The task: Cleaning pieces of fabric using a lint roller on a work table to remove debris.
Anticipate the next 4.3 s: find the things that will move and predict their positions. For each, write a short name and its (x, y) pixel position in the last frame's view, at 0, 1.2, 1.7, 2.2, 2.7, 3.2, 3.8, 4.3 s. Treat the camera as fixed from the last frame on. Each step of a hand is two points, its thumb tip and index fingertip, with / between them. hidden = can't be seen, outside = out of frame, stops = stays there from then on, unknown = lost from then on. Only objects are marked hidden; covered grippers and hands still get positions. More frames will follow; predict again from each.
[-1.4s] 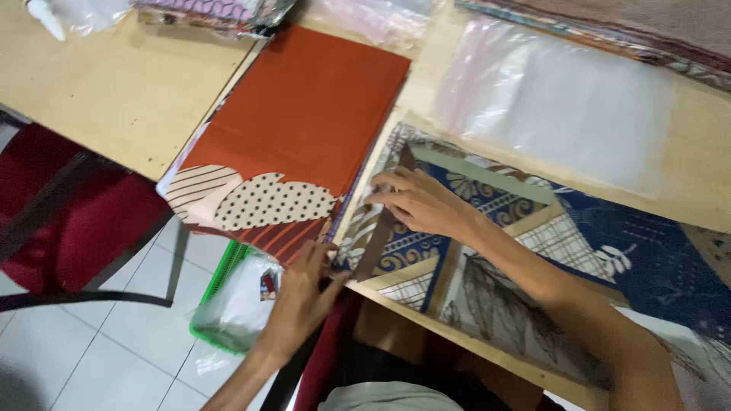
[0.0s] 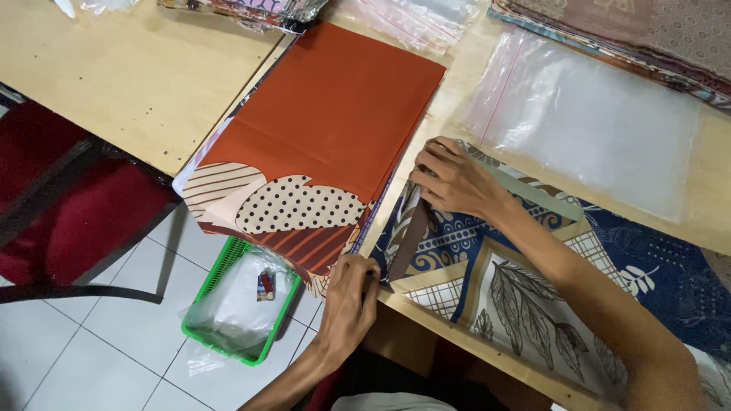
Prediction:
navy and white leaf-patterned fabric: (634, 314) (622, 300) (629, 298) (630, 312) (631, 309) (637, 311) (639, 315) (643, 318)
left hand: (374, 276)/(378, 272) (401, 286)/(390, 250) (388, 270)/(385, 232) (398, 298)/(390, 243) (395, 298)/(394, 293) (371, 281)/(370, 250) (369, 278)/(377, 255) (379, 283)/(370, 257)
right hand: (418, 179)/(417, 178) (432, 191)/(425, 181) (448, 172)/(439, 163) (518, 251)/(507, 244) (475, 154)/(469, 145) (431, 147)/(434, 148) (427, 146)/(431, 143) (422, 158)/(425, 140)

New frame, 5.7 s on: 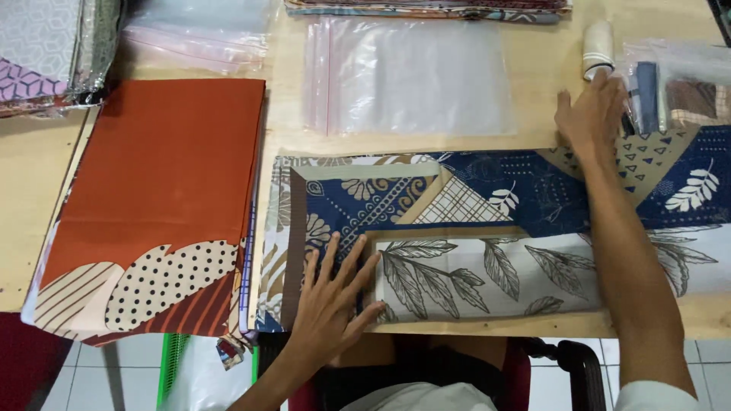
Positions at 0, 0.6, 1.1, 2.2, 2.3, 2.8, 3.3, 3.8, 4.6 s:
white lint roller: (598, 57) (597, 59) (485, 138) (397, 308) (456, 298) (320, 272) (301, 189) (304, 163) (464, 309)
left hand: (385, 304)/(381, 252) (373, 299)/(354, 241) (338, 263)/(328, 223) (323, 270)/(318, 229) (326, 271)/(317, 230) (363, 362)/(370, 315) (348, 357)/(347, 311) (326, 352)/(327, 312) (352, 290)/(341, 246)
right hand: (564, 91)/(599, 72) (594, 89)/(609, 86) (495, 205)/(501, 187) (413, 367)/(400, 365) (459, 354)/(444, 356) (362, 285)/(352, 267) (344, 205)/(334, 183) (342, 175)/(339, 162) (459, 352)/(444, 344)

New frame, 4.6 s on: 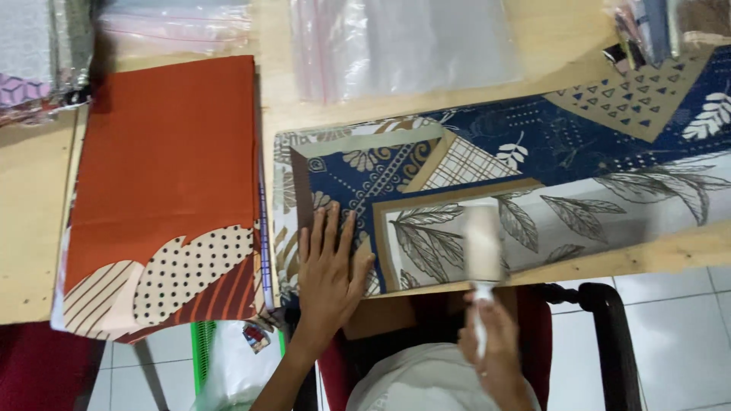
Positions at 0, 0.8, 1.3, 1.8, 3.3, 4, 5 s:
navy and white leaf-patterned fabric: (554, 183) (554, 183) (554, 183) (554, 183) (503, 196) (515, 202) (519, 202)
white lint roller: (483, 260) (488, 274) (589, 269) (529, 259) outside outside outside
left hand: (370, 253)/(354, 212) (367, 250)/(362, 211) (371, 249)/(362, 210) (379, 252)/(365, 210) (510, 111)/(503, 106) stops
right hand: (482, 302)/(466, 297) (485, 331)/(486, 317) (572, 311)/(563, 312) (528, 306)/(517, 304) outside outside outside

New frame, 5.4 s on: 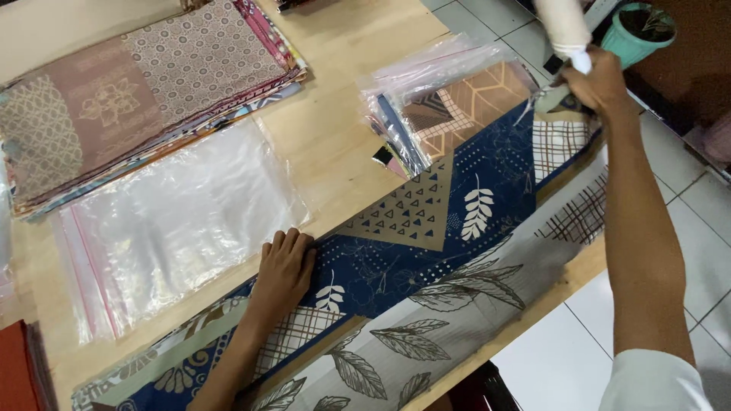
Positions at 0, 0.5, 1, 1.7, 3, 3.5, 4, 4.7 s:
white lint roller: (567, 32) (547, 80) (475, 272) (434, 357) (490, 344) (485, 329) (473, 332) (463, 351)
left hand: (314, 253)/(313, 248) (302, 251)/(306, 254) (327, 355)/(311, 308) outside/(268, 377) outside stops
right hand: (566, 76)/(563, 70) (560, 118)/(557, 114) (501, 335)/(501, 317) outside/(457, 404) (496, 402)/(512, 390) (491, 379)/(505, 369) (482, 382)/(494, 373) outside/(483, 403)

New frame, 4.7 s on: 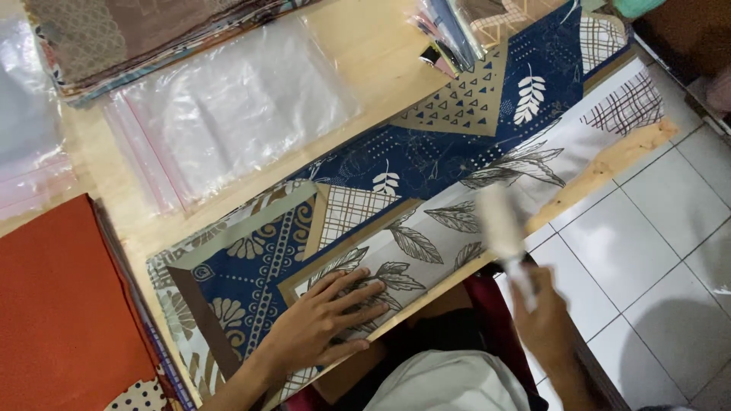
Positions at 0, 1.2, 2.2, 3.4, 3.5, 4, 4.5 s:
white lint roller: (505, 234) (471, 178) (356, 185) (402, 242) (450, 201) (424, 245) (407, 263)
left hand: (371, 344)/(390, 306) (338, 280)/(305, 219) (304, 261)/(269, 207) (303, 261)/(263, 206) stops
right hand: (512, 283)/(522, 277) (478, 217)/(486, 206) (376, 217)/(374, 200) (423, 279)/(426, 263) (460, 245)/(470, 232) (440, 287)/(445, 269) (428, 308)/(436, 285)

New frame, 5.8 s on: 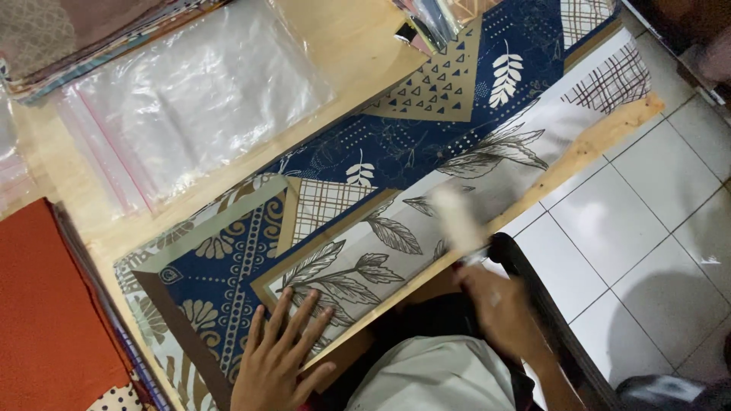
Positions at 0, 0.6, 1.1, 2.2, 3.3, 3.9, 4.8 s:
white lint roller: (461, 228) (456, 240) (515, 215) (300, 242) (134, 239) (282, 359) (427, 257)
left hand: (339, 364)/(334, 307) (341, 369)/(332, 309) (340, 368)/(331, 308) (368, 371)/(358, 311) (279, 400)/(245, 355) (218, 370)/(201, 334) (256, 340)/(238, 307)
right hand: (470, 278)/(456, 286) (473, 289)/(452, 294) (516, 263)/(501, 264) (338, 236)/(326, 219) (194, 246)/(184, 232) (311, 398)/(313, 410) (445, 302)/(436, 300)

